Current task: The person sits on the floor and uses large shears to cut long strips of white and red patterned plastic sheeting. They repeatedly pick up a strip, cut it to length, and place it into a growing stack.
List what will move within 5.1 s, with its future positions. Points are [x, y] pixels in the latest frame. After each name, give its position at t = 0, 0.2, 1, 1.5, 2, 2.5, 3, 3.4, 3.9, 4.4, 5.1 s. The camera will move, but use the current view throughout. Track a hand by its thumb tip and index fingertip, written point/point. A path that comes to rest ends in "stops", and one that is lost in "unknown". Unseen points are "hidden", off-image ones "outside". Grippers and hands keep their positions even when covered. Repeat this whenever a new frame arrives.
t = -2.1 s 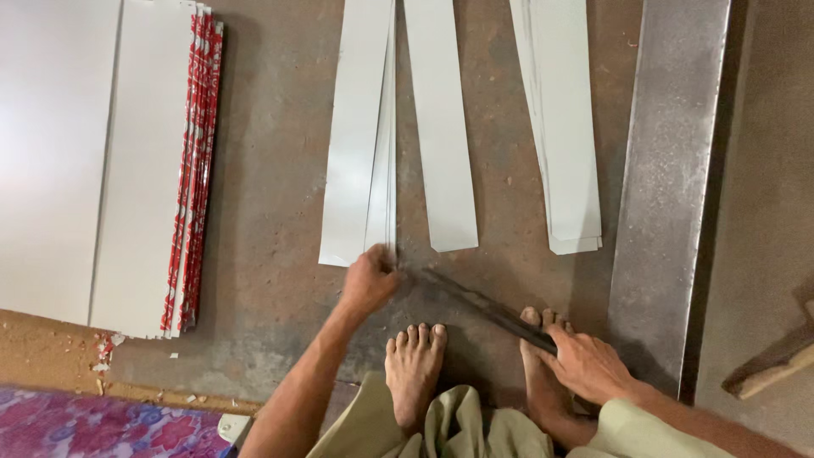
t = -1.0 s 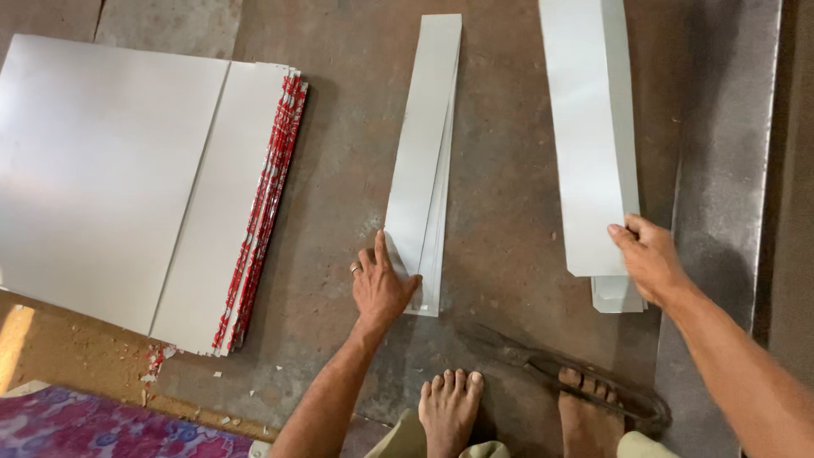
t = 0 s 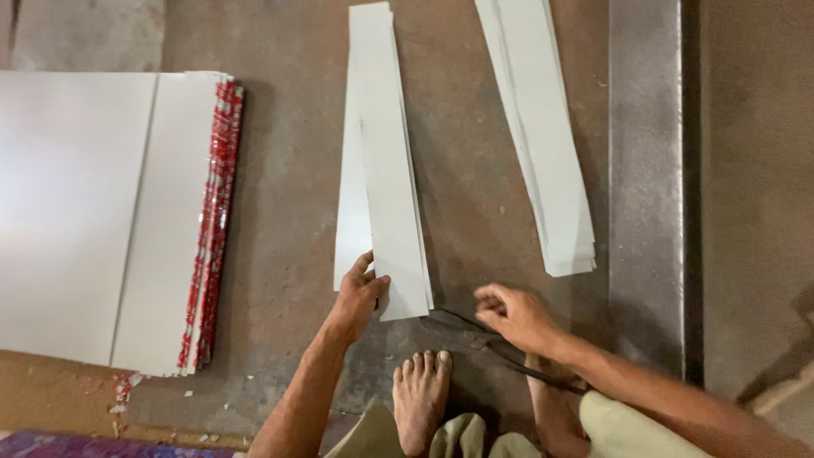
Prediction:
long white sheet strip: [388, 163] [401, 163] [407, 164] [410, 167] [413, 173] [414, 172] [419, 175] [421, 177] [418, 162] [420, 158] [550, 125]
left hand: [386, 280]/[380, 252] [407, 291]/[392, 255] [424, 312]/[407, 272] [424, 303]/[419, 279] [418, 301]/[418, 298] [420, 303]/[415, 292] [427, 302]/[414, 294] [429, 301]/[417, 296] [336, 346]/[332, 350] [437, 317]/[436, 295] [398, 276]/[343, 234]
right hand: [480, 316]/[478, 295] [463, 320]/[457, 287] [465, 299]/[461, 271] [477, 310]/[479, 276] [609, 403]/[597, 391] [588, 394]/[573, 391] [566, 380]/[569, 380] [552, 378]/[580, 400] [536, 336]/[546, 333] [455, 245]/[463, 254] [571, 210]/[598, 181]

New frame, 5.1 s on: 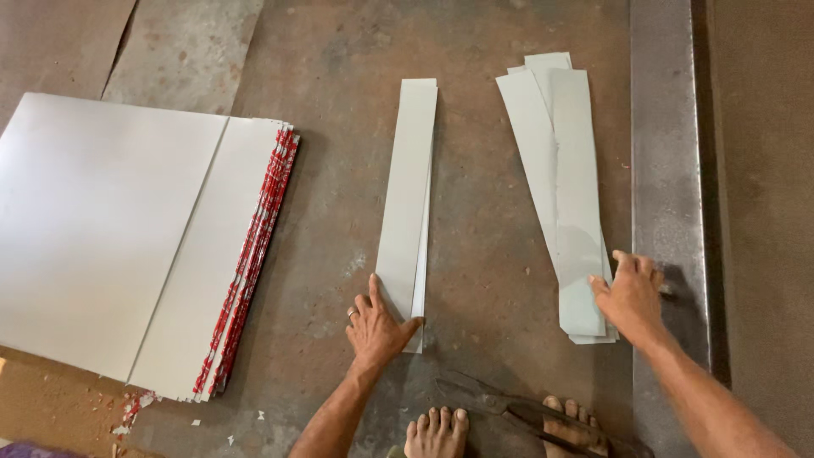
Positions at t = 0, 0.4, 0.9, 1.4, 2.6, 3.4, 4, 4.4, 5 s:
long white sheet strip: [407, 204] [396, 204] [460, 256] [473, 242] [449, 263] [456, 264] [458, 264] [453, 231] [450, 229]
left hand: [416, 326]/[367, 277] [396, 322]/[346, 276] [465, 378]/[471, 360] [454, 378]/[461, 366] [456, 381]/[447, 331] [449, 385]/[437, 337] [446, 380]/[434, 338] [449, 376]/[442, 334] [445, 356]/[438, 329]
right hand: [592, 279]/[619, 254] [569, 295]/[585, 275] [486, 356]/[487, 346] [534, 331]/[530, 326] [499, 395]/[506, 344] [493, 408]/[494, 367] [490, 404]/[497, 367] [488, 372]/[494, 338] [496, 390]/[511, 352]

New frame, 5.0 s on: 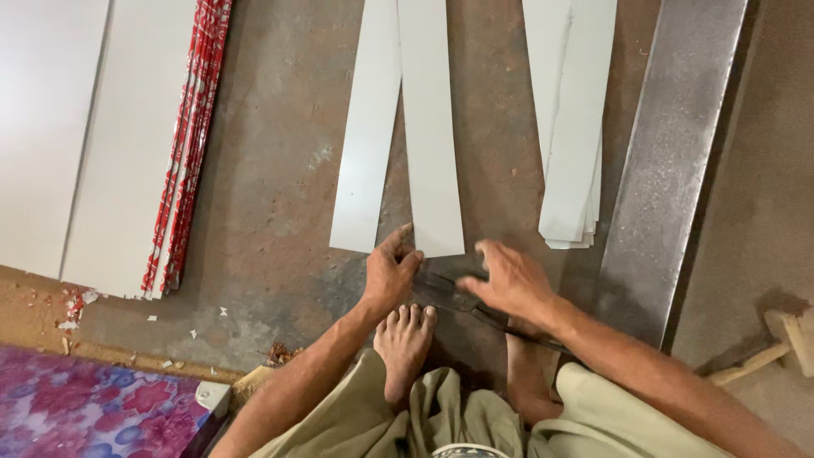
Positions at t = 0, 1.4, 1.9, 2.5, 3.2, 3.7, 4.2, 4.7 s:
large black metal shears: [477, 309] [497, 308] [481, 293] [478, 291] [490, 307] stops
long white sheet strip: [430, 121] [428, 112] [430, 116] [429, 115] [428, 96] [435, 78] [580, 83] [580, 83]
long white sheet strip: [369, 117] [369, 117] [369, 117] [369, 117] [369, 117] [369, 117] [369, 84] [451, 126]
left hand: [416, 256]/[409, 229] [406, 237]/[404, 229] [410, 242]/[401, 234] [411, 242]/[401, 236] [341, 236]/[342, 227] [394, 236]/[384, 210] [355, 216]/[345, 205] [419, 277]/[424, 272]
right hand: [463, 288]/[481, 254] [546, 363]/[552, 361] [524, 346]/[523, 348] [506, 332]/[533, 314] [482, 224]/[478, 217] [458, 184]/[464, 197] [588, 196]/[614, 184] [475, 243]/[479, 241]

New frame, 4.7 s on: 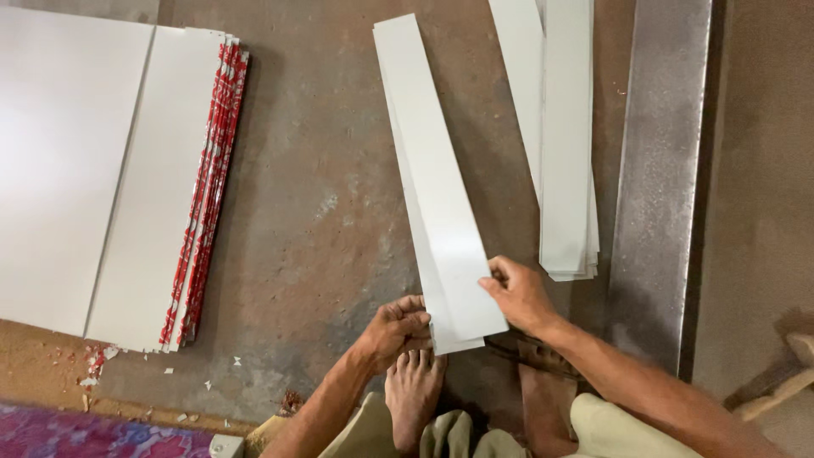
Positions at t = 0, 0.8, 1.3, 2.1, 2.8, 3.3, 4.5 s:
large black metal shears: [519, 355] [519, 355] [519, 355] [519, 355] [446, 315] [474, 327] [469, 317]
long white sheet strip: [436, 181] [429, 200] [421, 196] [420, 174] [400, 116] [402, 117] [404, 140]
left hand: [429, 317]/[433, 311] [437, 321]/[427, 289] [427, 315]/[412, 261] [447, 328]/[427, 275] [425, 256]/[421, 244] [410, 259]/[411, 247] [407, 274]/[398, 273]
right hand: [482, 279]/[486, 277] [476, 313]/[477, 284] [477, 354]/[479, 296] [492, 327]/[488, 275] [419, 336]/[431, 346] [421, 338]/[430, 351] [528, 363]/[521, 359]

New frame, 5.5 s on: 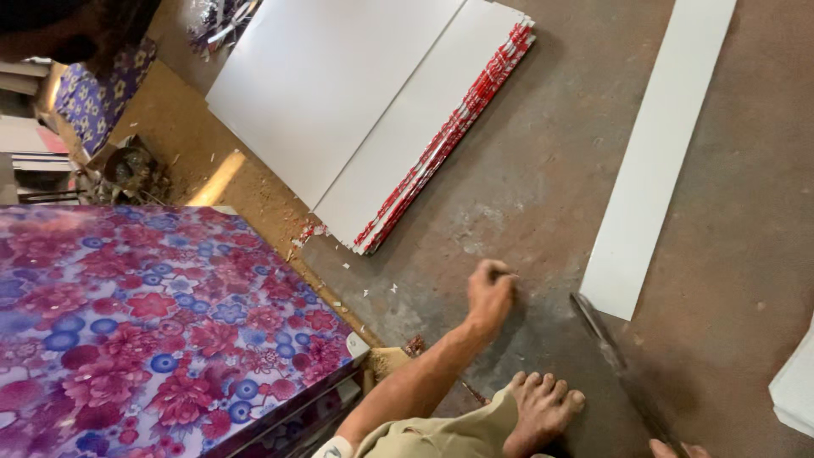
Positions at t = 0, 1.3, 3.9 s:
left hand: [509, 277]/[506, 273] outside [345, 414]/[341, 398]
right hand: [596, 389]/[618, 414] [534, 397]/[546, 406] [518, 351]/[525, 352]

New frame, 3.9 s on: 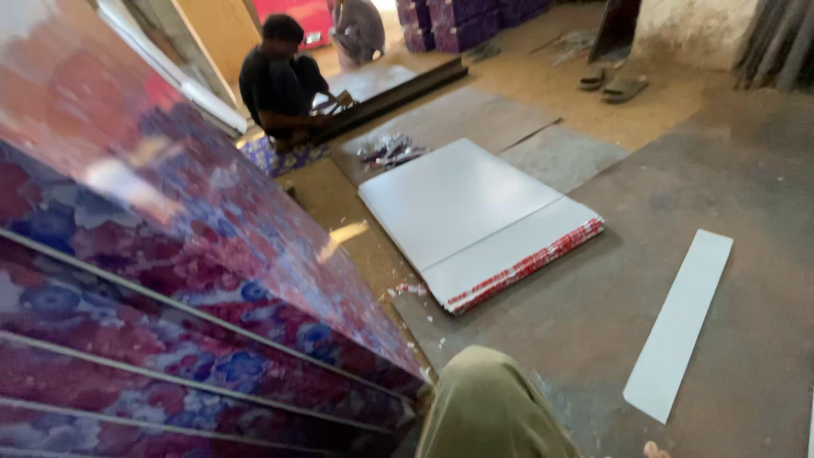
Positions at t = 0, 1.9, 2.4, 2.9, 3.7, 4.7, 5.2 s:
long white sheet strip: [680, 324] [680, 324] [680, 324] [680, 324] [675, 375] [678, 402] [668, 399]
small notched metal template pieces: hidden hidden hidden hidden outside [716, 419] [716, 419]

